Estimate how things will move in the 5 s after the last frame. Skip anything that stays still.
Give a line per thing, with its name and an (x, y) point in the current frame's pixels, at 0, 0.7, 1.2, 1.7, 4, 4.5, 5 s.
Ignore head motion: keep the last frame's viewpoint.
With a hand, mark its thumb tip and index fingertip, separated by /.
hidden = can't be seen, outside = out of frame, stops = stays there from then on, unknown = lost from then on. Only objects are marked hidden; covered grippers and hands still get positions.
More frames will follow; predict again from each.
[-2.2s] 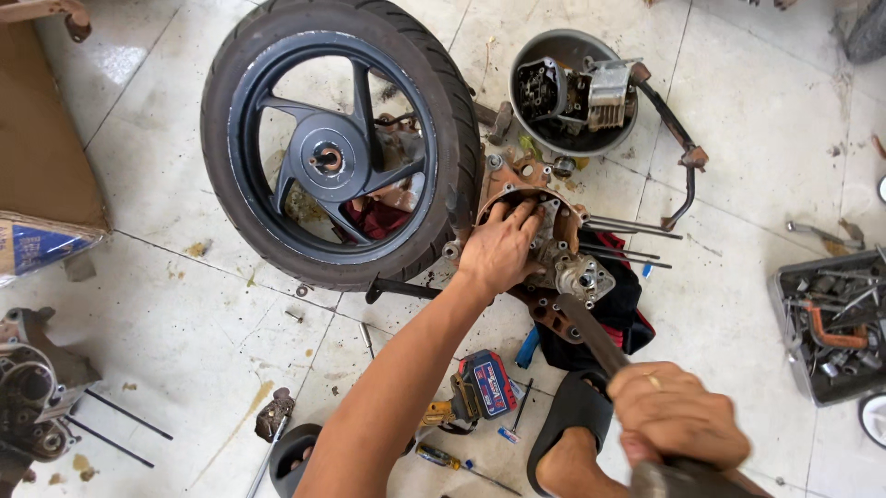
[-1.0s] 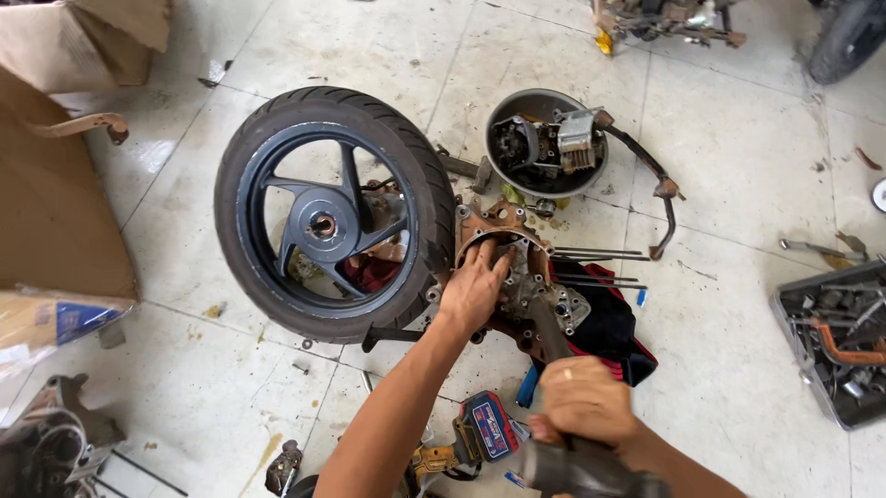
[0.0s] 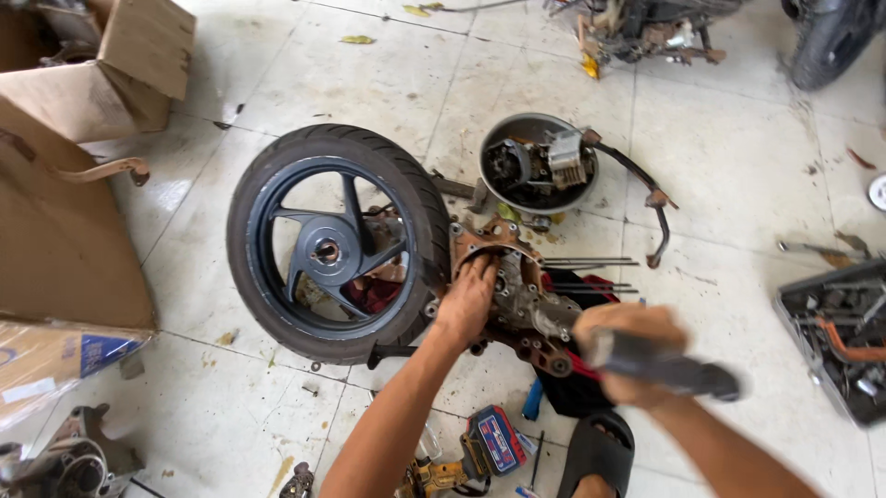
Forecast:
ball-peen hammer: (623, 351) (678, 421) (661, 388) (688, 396) stops
scooter engine crankcase with attached wheel: (438, 270) (426, 260) (445, 253) (434, 256) (444, 273) stops
black cloth with red stripes: (581, 339) (581, 339) (581, 339) (581, 339) (638, 422) (622, 406) (674, 410)
left hand: (491, 314)/(495, 267) (501, 320)/(497, 267) (519, 301)/(503, 284) (514, 307)/(504, 275) (691, 437)/(676, 414) (670, 465)/(671, 424) (688, 472)/(692, 467)
right hand: (592, 351)/(586, 360) (634, 406)/(639, 407) (613, 388)/(618, 376) (601, 385)/(601, 373) (691, 411)/(660, 380) (642, 405)/(647, 401) (711, 386)/(717, 396)

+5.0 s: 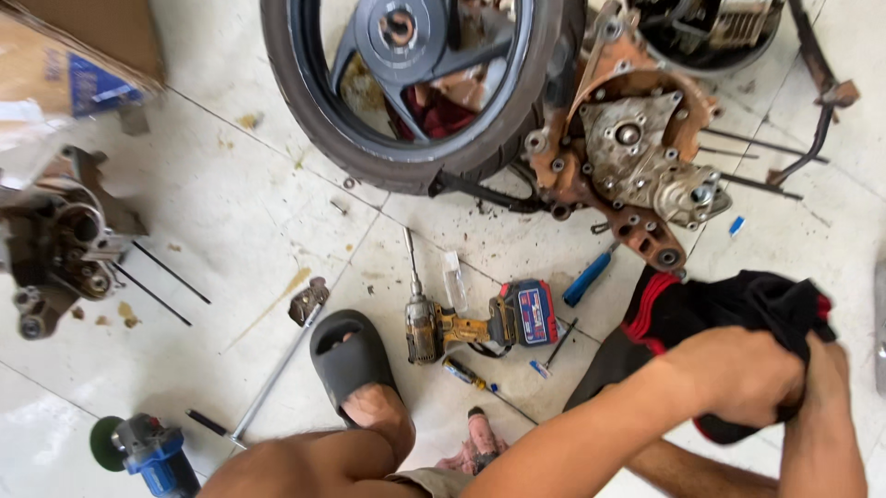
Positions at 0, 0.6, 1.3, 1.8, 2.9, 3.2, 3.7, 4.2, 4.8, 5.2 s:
ball-peen hammer: (755, 323) (755, 323) (748, 323) (765, 322) (726, 230) (762, 263) (724, 320) (697, 316) (678, 301) (678, 301)
scooter engine crankcase with attached wheel: (543, 94) (552, 79) (553, 72) (565, 71) (561, 69) (552, 66) (551, 65) (537, 70) stops
black cloth with red stripes: (734, 332) (795, 151) stops
left hand: (771, 402)/(770, 396) (594, 127)/(647, 62) (626, 122)/(647, 101) (603, 130)/(608, 146) (627, 141)/(626, 138) (620, 143)/(614, 147) (605, 125)/(624, 105) (438, 90)/(453, 62) (379, 175)/(374, 144) (239, 252)/(222, 207)
right hand: (785, 320)/(780, 331) (729, 297)/(742, 274) (704, 317)/(709, 305) (857, 309)/outside (676, 194)/(687, 242) (725, 271)/(722, 275) (663, 310)/(662, 305) (643, 297)/(653, 281) (549, 312)/(544, 288) (492, 355)/(477, 326)

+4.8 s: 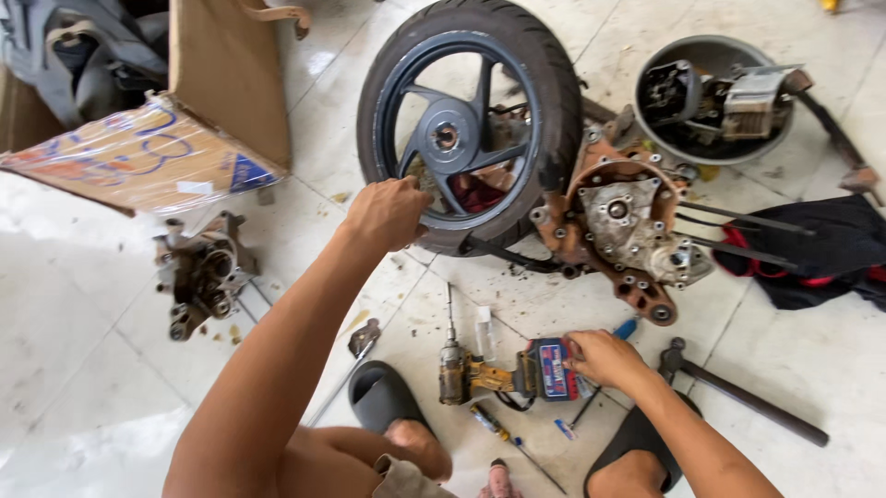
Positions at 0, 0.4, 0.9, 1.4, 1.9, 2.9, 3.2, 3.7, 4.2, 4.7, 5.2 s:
scooter engine crankcase with attached wheel: (551, 173) (551, 173) (551, 173) (551, 173) (551, 173) (548, 183) (548, 184) (559, 189) (568, 186) (574, 177) (574, 177)
small metal bolt: (398, 261) (398, 261) (398, 261) (393, 269) (430, 300) (654, 217) (663, 188) (663, 183) (629, 187) hidden hidden
left hand: (423, 240)/(422, 219) (323, 286)/(318, 256) (390, 295)/(387, 284) (397, 276)/(397, 277) (430, 312)/(431, 307) (531, 152)/(535, 141) (569, 153)/(571, 141) (578, 141)/(579, 127) (584, 137)/(588, 121) (405, 156)/(411, 129) (262, 402)/(260, 394)
right hand: (571, 373)/(569, 351) (514, 407)/(504, 378) (471, 306)/(473, 299) (486, 285)/(491, 276) (447, 319)/(439, 304) (657, 231)/(650, 216) (676, 205)/(672, 194) (670, 204)/(669, 192) (641, 202)/(637, 193) (571, 257)/(561, 246) (515, 341)/(506, 332)

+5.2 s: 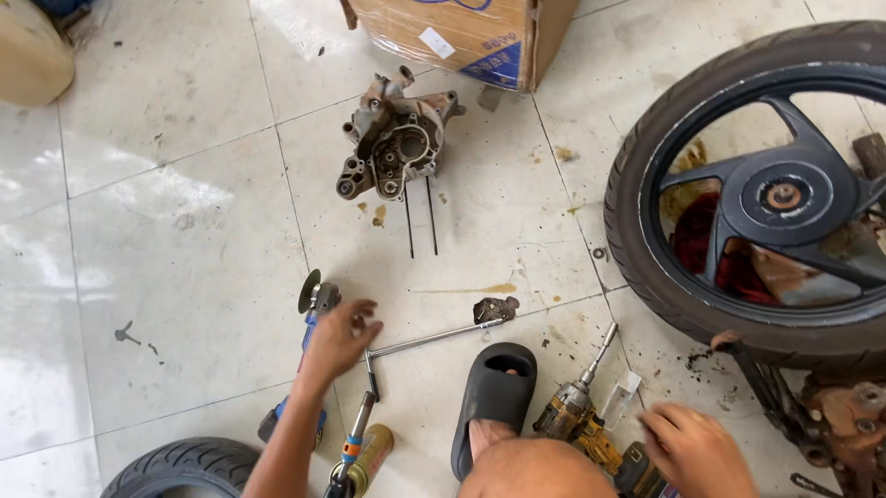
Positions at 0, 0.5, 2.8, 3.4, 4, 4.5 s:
scooter engine crankcase with attached wheel: (817, 311) (817, 311) hidden (876, 347) (880, 323) (881, 318)
left hand: (383, 326)/(379, 310) (505, 260)/(498, 252) (616, 205)/(623, 185) (603, 165)/(613, 162) (611, 182)/(615, 181) (609, 174)/(616, 185)
right hand: (648, 444)/(642, 426) (556, 337)/(559, 334) unknown

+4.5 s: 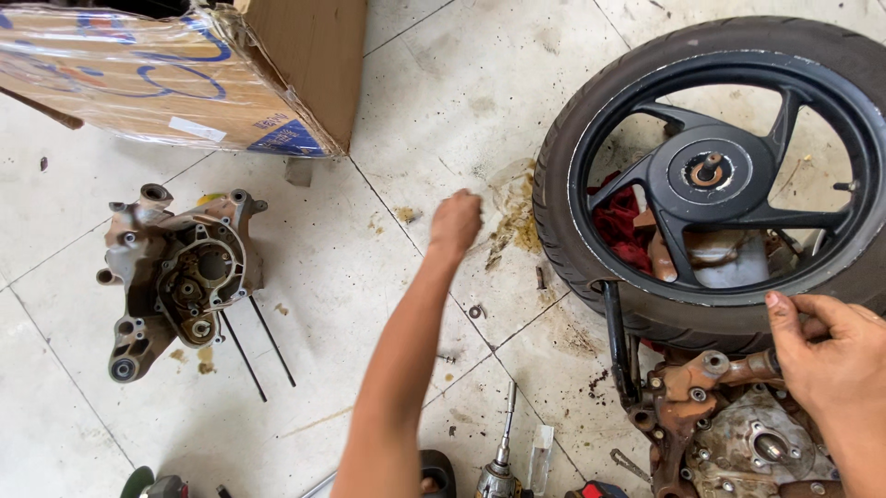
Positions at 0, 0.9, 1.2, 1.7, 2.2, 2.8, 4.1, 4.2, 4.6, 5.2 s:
scooter engine crankcase with attached wheel: (731, 311) (812, 380) (812, 380) (735, 320) (732, 314) (734, 313) (690, 311) (689, 313) (685, 321) (787, 388)
small metal bolt: hidden (654, 403) (804, 470) (733, 412) (709, 412) (700, 401) hidden hidden hidden hidden
left hand: (460, 214)/(471, 223) (644, 422)/(651, 401) outside/(822, 481) (758, 439)/(752, 420) (731, 435)/(723, 413) (724, 426)/(715, 402) (637, 349)/(639, 334) (640, 363)/(643, 349) (656, 394)/(662, 381) outside
right hand: (778, 299)/(787, 306) outside/(769, 479) outside/(852, 496) (854, 486)/(853, 485) (841, 482)/(845, 488) (828, 485)/(835, 486) outside outside outside outside

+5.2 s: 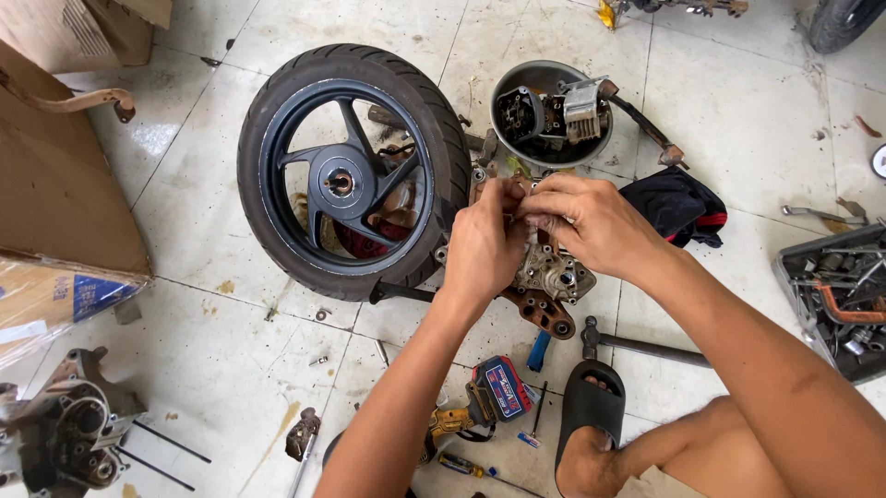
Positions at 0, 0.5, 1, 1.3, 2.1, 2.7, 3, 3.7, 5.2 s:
small metal bolt: hidden hidden (411, 212) (419, 211) (411, 204) (422, 208) (423, 211) (477, 223) hidden
left hand: (524, 225)/(519, 200) (504, 241)/(494, 217) (420, 216)/(412, 211) (430, 216)/(422, 206) (416, 206)/(417, 195) (428, 210)/(427, 199) (429, 213)/(423, 203) (483, 252)/(464, 210) (467, 258)/(479, 233)
right hand: (530, 221)/(517, 217) (506, 234)/(499, 227) (501, 234)/(499, 231) (498, 238)/(501, 236) (492, 228)/(495, 236) (488, 232)/(494, 234) (502, 245)/(504, 246) (488, 237)/(483, 229) (531, 285)/(534, 298)

